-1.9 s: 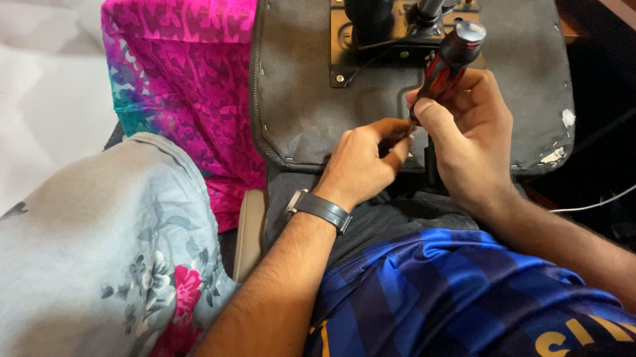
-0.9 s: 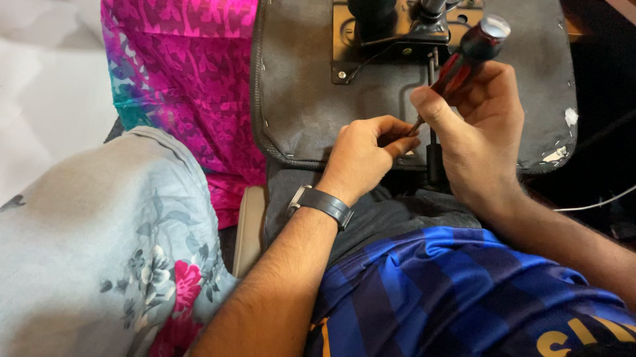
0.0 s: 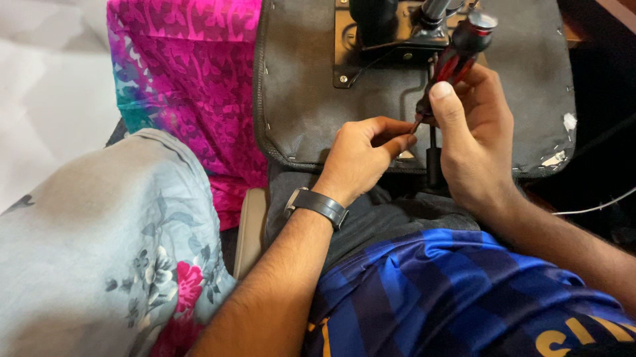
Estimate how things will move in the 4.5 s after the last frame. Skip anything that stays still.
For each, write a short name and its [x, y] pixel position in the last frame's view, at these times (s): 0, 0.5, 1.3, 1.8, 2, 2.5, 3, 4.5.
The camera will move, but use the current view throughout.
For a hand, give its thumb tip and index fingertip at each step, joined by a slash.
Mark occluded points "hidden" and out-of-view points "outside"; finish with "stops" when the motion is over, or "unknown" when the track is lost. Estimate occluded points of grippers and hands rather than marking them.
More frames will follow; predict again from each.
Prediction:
red and black screwdriver: [452, 68] [468, 81] [446, 76] [440, 75] [453, 69] [461, 77] [460, 75] [448, 88]
left hand: [413, 139]/[413, 129] [419, 145]/[415, 133] [415, 145]/[409, 138] [417, 142]/[406, 140] [420, 141]/[417, 126] [419, 144]/[410, 137] stops
right hand: [440, 95]/[445, 74] [428, 94]/[458, 75] [427, 103]/[448, 83] [424, 107]/[431, 92] [435, 97]/[445, 74] [432, 100]/[453, 77] [443, 101]/[444, 81] [422, 105]/[442, 92]

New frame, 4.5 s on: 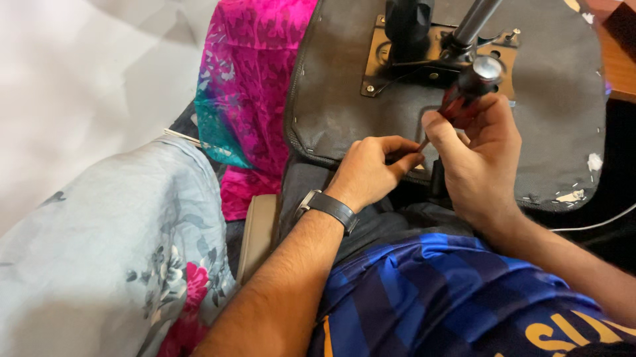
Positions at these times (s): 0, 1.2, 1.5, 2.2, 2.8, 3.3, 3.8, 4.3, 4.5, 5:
red and black screwdriver: [460, 104] [451, 99] [452, 96] [475, 113] [450, 92] [462, 124] [428, 105] [455, 118] [442, 103] [438, 112]
left hand: [419, 157]/[418, 150] [420, 155]/[415, 142] [422, 155]/[420, 146] [433, 154]/[413, 151] [427, 154]/[408, 152] [422, 162]/[418, 151] [412, 157]/[418, 151] [411, 162]/[424, 154] [416, 155]/[418, 148] [418, 159]/[416, 160]
right hand: [434, 118]/[455, 108] [430, 125]/[436, 106] [438, 119]/[450, 101] [437, 125]/[463, 105] [430, 121]/[442, 95] [416, 123]/[416, 133] [413, 138]/[414, 121] [418, 134]/[417, 119] [419, 133]/[424, 111] [414, 138]/[414, 118]

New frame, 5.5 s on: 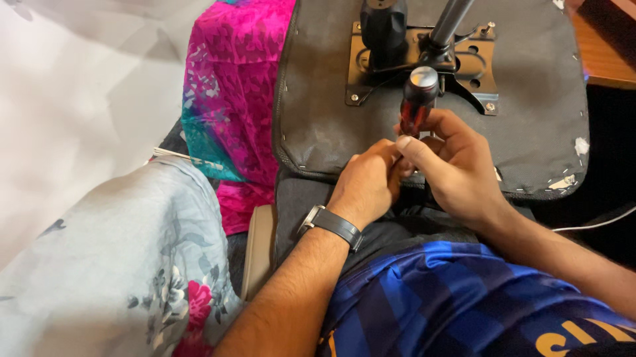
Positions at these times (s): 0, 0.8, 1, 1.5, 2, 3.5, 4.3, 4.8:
red and black screwdriver: [413, 114] [431, 124] [421, 116] [432, 120] [439, 114] [448, 117] [436, 117] [439, 118]
right hand: [403, 143]/[403, 124] [407, 140]/[417, 121] [409, 141]/[413, 123] [413, 141]/[426, 124] [416, 139]/[419, 127] [410, 133]/[424, 128] [407, 140]/[421, 126] [404, 138]/[423, 132]

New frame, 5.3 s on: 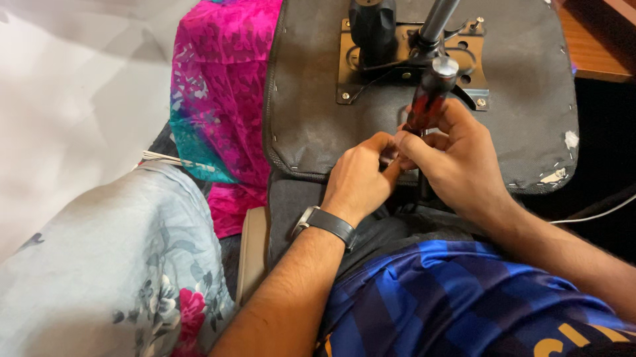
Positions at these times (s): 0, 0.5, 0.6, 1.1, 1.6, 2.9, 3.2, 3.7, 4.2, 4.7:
left hand: [406, 157]/[397, 150] [411, 152]/[398, 152] [414, 156]/[402, 144] [412, 155]/[397, 153] [407, 158]/[396, 156] [410, 156]/[402, 148] [410, 159]/[399, 155] [409, 155]/[404, 149] [406, 153]/[409, 139] [412, 152]/[404, 141]
right hand: [404, 135]/[409, 119] [400, 134]/[402, 122] [400, 134]/[401, 122] [400, 135]/[407, 120] [401, 138]/[410, 123] [406, 133]/[415, 117] [401, 136]/[414, 114] [404, 134]/[417, 110] stops

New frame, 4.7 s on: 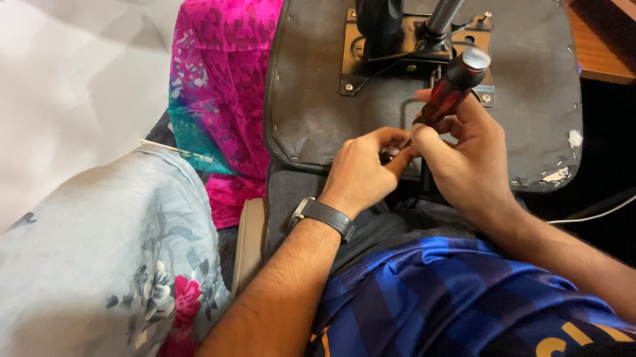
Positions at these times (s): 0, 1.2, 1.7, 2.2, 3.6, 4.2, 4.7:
red and black screwdriver: [442, 100] [453, 100] [421, 97] [446, 97] [440, 99] [448, 103] [452, 95]
left hand: [418, 148]/[410, 136] [419, 149]/[412, 135] [411, 146]/[396, 147] [412, 150]/[409, 143] [413, 150]/[408, 145] [415, 149]/[404, 147] [408, 150]/[409, 139]
right hand: [421, 132]/[422, 101] [419, 121]/[444, 84] [410, 131]/[424, 109] [412, 124]/[423, 106] [409, 128]/[421, 101] [413, 129]/[428, 108] [416, 123]/[428, 87]

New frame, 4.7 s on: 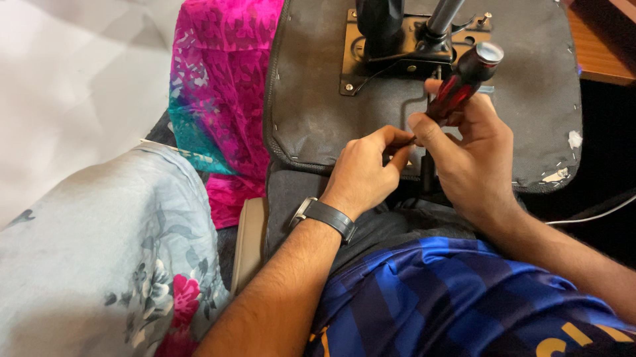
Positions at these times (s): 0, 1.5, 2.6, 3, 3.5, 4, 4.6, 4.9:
red and black screwdriver: [452, 94] [413, 103] [453, 102] [457, 99] [449, 84] [456, 97] [469, 110] [456, 103]
left hand: [408, 150]/[409, 139] [410, 147]/[396, 146] [418, 148]/[411, 143] [420, 150]/[413, 145] [417, 147]/[413, 132] [418, 149]/[408, 144] [419, 153]/[411, 149] [418, 151]/[406, 147]
right hand: [416, 122]/[428, 86] [405, 137]/[415, 118] [418, 127]/[445, 105] [424, 130]/[441, 96] [424, 124]/[434, 95] [425, 129]/[429, 99] [422, 125]/[431, 105] [414, 128]/[438, 107]

